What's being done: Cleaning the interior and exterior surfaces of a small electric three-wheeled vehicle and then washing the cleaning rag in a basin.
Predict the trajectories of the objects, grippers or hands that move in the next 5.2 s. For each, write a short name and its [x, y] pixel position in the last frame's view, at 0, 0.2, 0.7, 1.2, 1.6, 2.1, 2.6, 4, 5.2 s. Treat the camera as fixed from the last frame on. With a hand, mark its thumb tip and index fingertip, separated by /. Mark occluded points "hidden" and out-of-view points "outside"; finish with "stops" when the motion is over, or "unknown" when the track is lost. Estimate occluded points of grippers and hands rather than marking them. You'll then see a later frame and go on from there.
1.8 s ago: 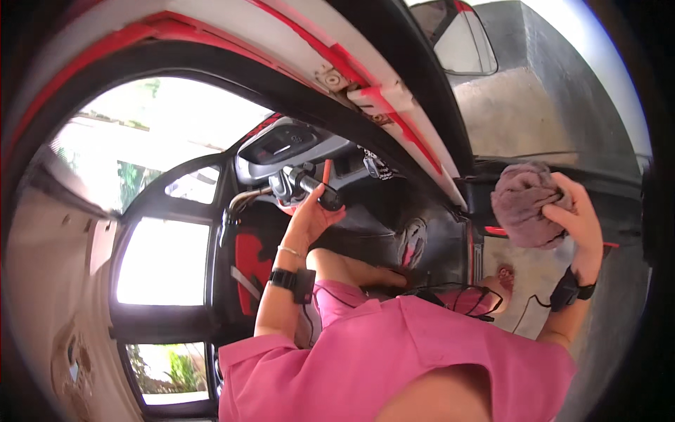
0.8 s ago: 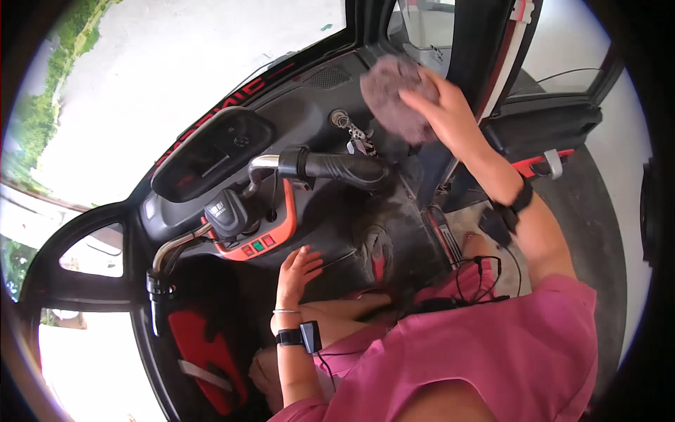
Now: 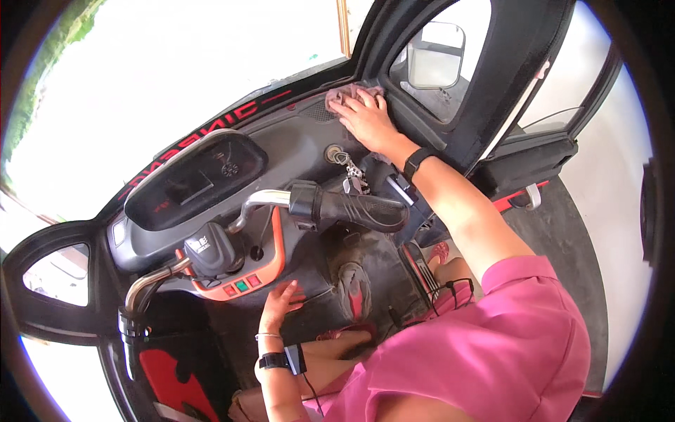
mauve cleaning rag: [350, 98] [347, 88] [361, 112] [350, 98] [354, 100] [405, 122] [391, 103] [317, 125] [280, 171]
left hand: [293, 283]/[295, 283] [299, 285]/[300, 284] [302, 277]/[301, 276] [309, 279]/[306, 276] [307, 276]/[305, 274] [305, 271]/[304, 269] [302, 277]/[302, 277] [312, 276]/[308, 273] [313, 274]/[308, 271]
right hand: [343, 121]/[333, 104] [338, 103]/[332, 88] [359, 131]/[354, 117] [348, 110]/[341, 96] [353, 116]/[349, 105] [383, 58]/[380, 53] [391, 118]/[391, 108] [324, 116]/[314, 102] [292, 172]/[279, 171]

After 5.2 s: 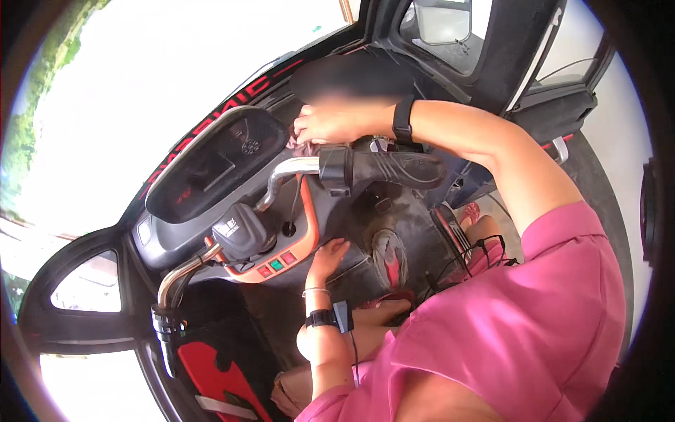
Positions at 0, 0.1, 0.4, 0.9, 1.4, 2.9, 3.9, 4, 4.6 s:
mauve cleaning rag: [303, 142] [307, 141] [341, 117] [366, 112] [409, 191] [314, 204] [324, 240] [330, 234] [315, 210]
left hand: [348, 244]/[342, 241] [348, 244]/[342, 242] [345, 247]/[340, 245] [341, 249]/[336, 247] [321, 256]/[317, 251] [327, 268]/[324, 267] stops
right hand: [315, 142]/[302, 142] [319, 138]/[307, 140] [349, 95]/[333, 89] [390, 116]/[378, 102] [408, 174]/[400, 165] [306, 199]/[297, 192] [318, 233]/[303, 227] [323, 223]/[308, 217] [315, 216]/[307, 211]

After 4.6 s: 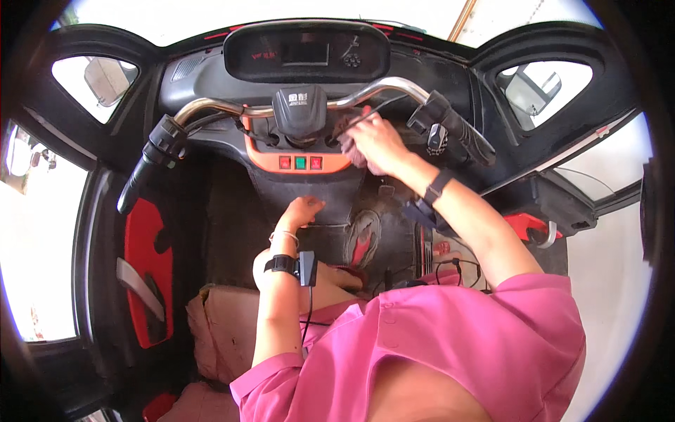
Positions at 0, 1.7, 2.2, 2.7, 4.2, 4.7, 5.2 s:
mauve cleaning rag: [356, 146] [325, 42] [306, 41] [436, 65] hidden [234, 151] [167, 92]
left hand: [323, 203]/[317, 203] [337, 208]/[329, 205] [329, 207]/[322, 206] [332, 200]/[326, 199] [199, 141]/[195, 142] [227, 161]/[220, 156] [176, 92]/[162, 87]
right hand: [354, 149]/[348, 142] [342, 70]/[333, 69] [305, 32]/[288, 21] [438, 49]/[426, 36] [342, 176]/[321, 165] [340, 176]/[320, 165] [343, 180]/[323, 170]

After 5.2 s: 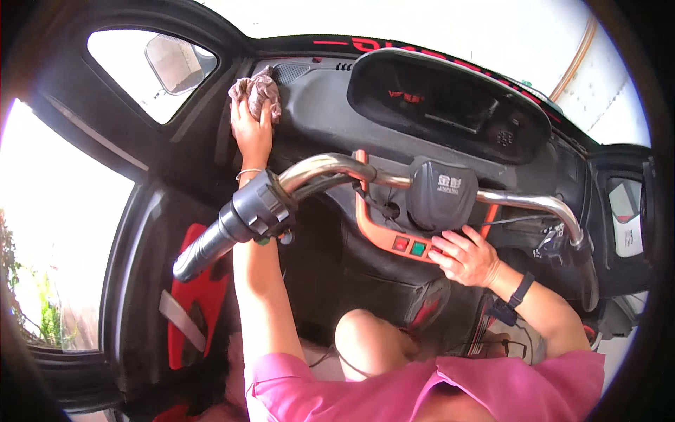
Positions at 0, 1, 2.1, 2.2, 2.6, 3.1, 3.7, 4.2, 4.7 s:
mauve cleaning rag: [256, 97] [275, 66] [350, 123] [357, 130] [400, 138] [398, 109] [305, 128] [352, 137] [307, 139]
left hand: [269, 102]/[250, 89] [279, 73]/[264, 65] [339, 145]/[342, 123] [345, 151]/[351, 127] [380, 158]/[401, 134] [380, 131]/[397, 117] [309, 153]/[311, 136] [341, 172]/[342, 159] [320, 183]/[315, 175]

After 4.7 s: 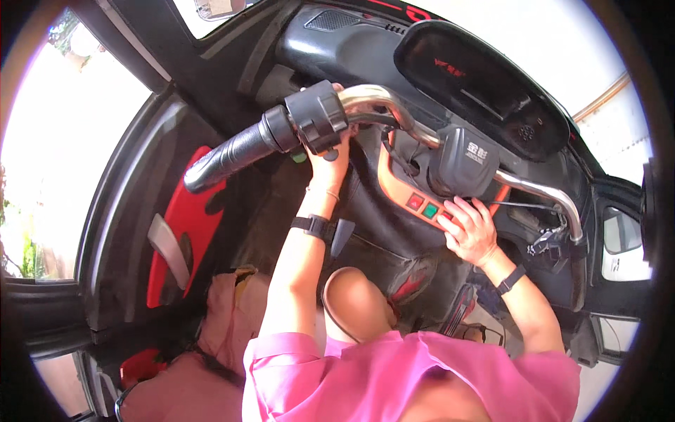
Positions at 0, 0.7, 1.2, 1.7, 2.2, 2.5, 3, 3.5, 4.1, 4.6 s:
mauve cleaning rag: [340, 85] [289, 82] [302, 36] [275, 76] [263, 45] [262, 78] [334, 156] [378, 195] [461, 272] [421, 221]
left hand: [342, 131]/[338, 122] [280, 104]/[280, 90] [289, 41]/[295, 26] [261, 94]/[264, 83] [248, 44]/[249, 29] [254, 94]/[252, 86] [347, 162]/[333, 150] [391, 215]/[385, 201] [452, 292]/[463, 270] [277, 186]/[277, 175]
right hand: [449, 231]/[439, 216] [451, 230]/[442, 215] [451, 234]/[442, 220] [449, 229]/[441, 215] [450, 231]/[442, 218] [451, 231]/[443, 216] [448, 233]/[442, 214] [460, 279]/[459, 265] [457, 276]/[468, 245] [409, 235]/[396, 220]

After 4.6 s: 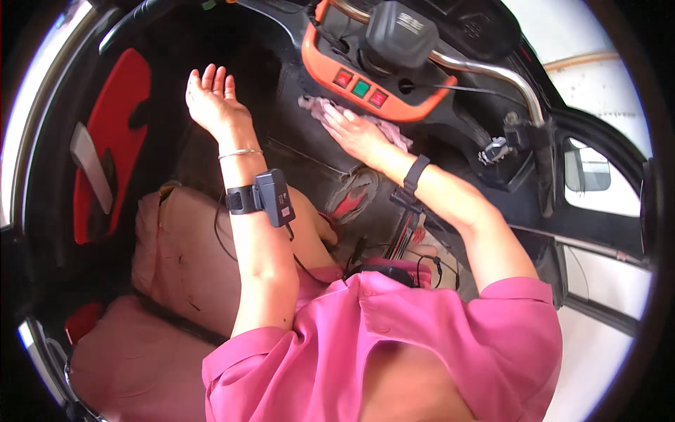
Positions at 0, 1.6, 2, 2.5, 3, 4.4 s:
mauve cleaning rag: [353, 120] [272, 92] [285, 90] [274, 92] [399, 143] [459, 115]
left hand: [191, 78]/[194, 72] [196, 84]/[208, 73] [203, 82]/[216, 71] [245, 82]/[270, 79] [365, 113]/[392, 131] [290, 103]/[303, 107]
right hand: [340, 135]/[326, 118] [288, 96]/[287, 87] [285, 58]/[285, 52] [296, 97]/[297, 92] [413, 159]/[410, 154] [459, 139]/[467, 124]

